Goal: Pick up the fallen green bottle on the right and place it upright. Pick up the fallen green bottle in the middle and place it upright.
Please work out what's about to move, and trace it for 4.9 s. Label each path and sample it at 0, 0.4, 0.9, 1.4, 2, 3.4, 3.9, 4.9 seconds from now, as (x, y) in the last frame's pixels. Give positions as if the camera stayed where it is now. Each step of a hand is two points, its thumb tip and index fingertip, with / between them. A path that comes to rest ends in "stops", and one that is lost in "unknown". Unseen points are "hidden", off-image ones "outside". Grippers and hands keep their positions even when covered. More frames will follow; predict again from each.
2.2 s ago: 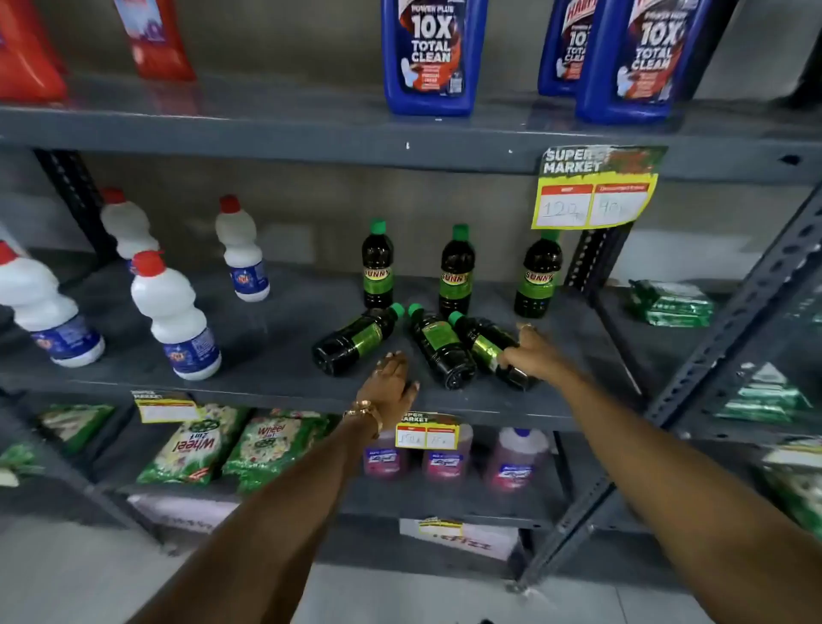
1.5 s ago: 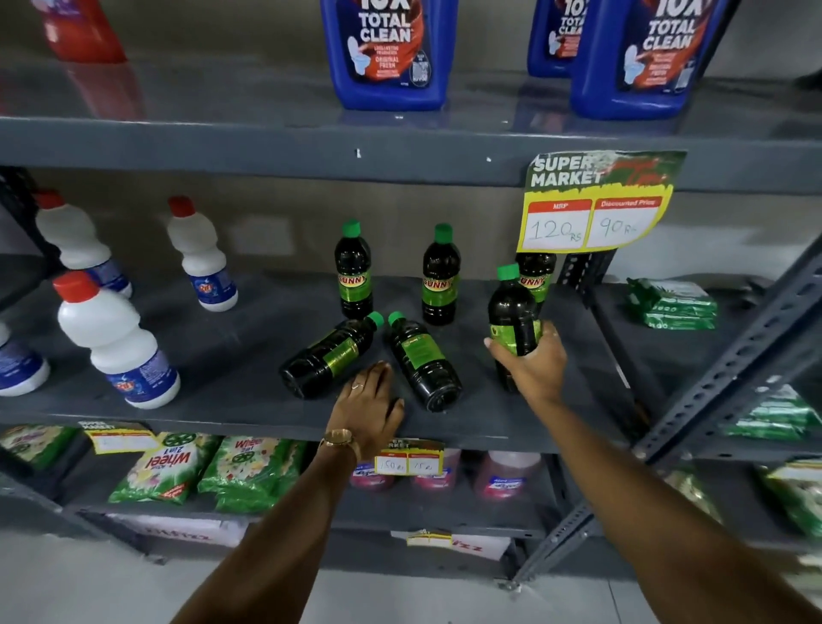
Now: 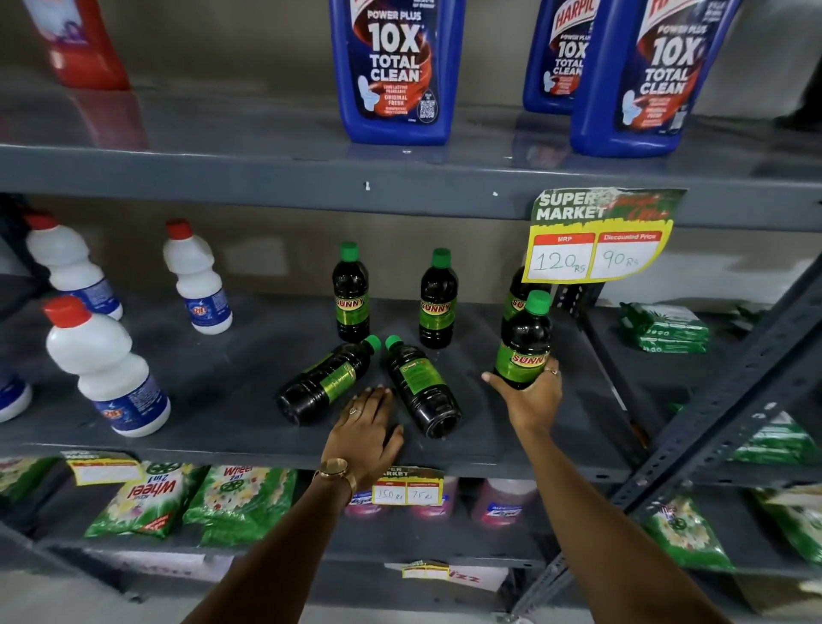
dark bottle with green cap and label: (524, 344) (531, 358) (556, 413) (555, 410) stops
dark bottle with green cap and label: (423, 387) (423, 387) (423, 387) (423, 387) (416, 376) (442, 342) (440, 344) (445, 401)
left hand: (400, 424)/(388, 384) (398, 425)/(385, 388) (400, 426)/(385, 391) (399, 427)/(385, 390) (284, 372)/(293, 351) (277, 386)/(280, 358) stops
right hand: (484, 374)/(528, 359) (495, 398)/(529, 375) (516, 448)/(560, 427) (515, 444)/(562, 421) (393, 394)/(444, 361) (405, 373)/(449, 346) (406, 383)/(443, 349) (416, 455)/(446, 409)

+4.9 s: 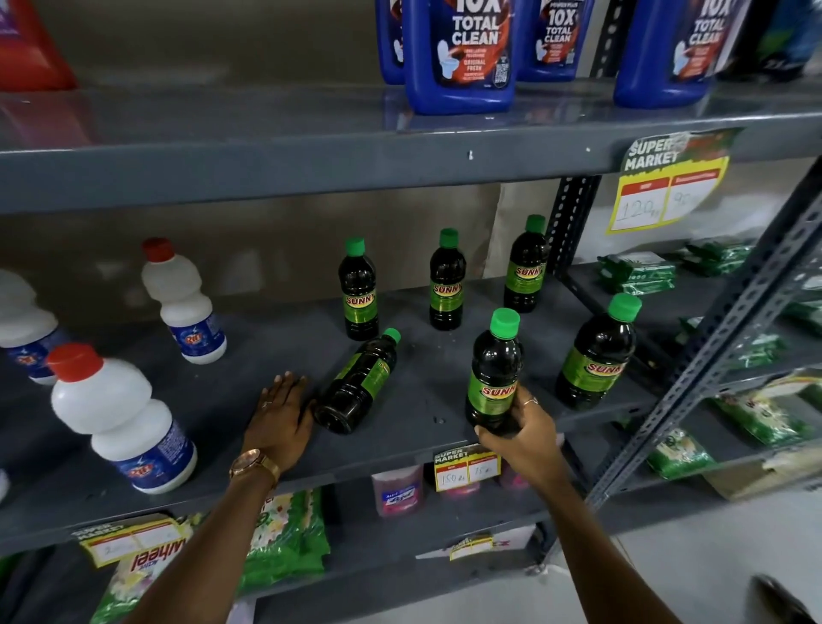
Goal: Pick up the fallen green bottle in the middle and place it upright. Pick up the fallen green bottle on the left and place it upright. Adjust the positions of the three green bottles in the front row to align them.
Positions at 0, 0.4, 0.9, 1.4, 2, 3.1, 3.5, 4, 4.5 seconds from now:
dark bottle with green cap and label: (358, 382) (358, 382) (356, 383) (373, 337) (375, 333) (377, 382) (378, 391) (376, 395) (373, 396)
left hand: (308, 404)/(301, 373) (308, 407)/(304, 377) (299, 408)/(276, 380) (298, 407)/(274, 380) (299, 405)/(276, 377) (299, 406)/(275, 380) (299, 407)/(277, 382) (324, 438)/(312, 397) (403, 447)/(357, 413)
right hand: (476, 432)/(492, 381) (455, 455)/(481, 434) (332, 361)/(367, 390) (349, 359)/(384, 334) (339, 381)/(394, 327) (335, 437)/(388, 391) (364, 456)/(390, 412) (364, 467)/(395, 405) (463, 427)/(493, 400)

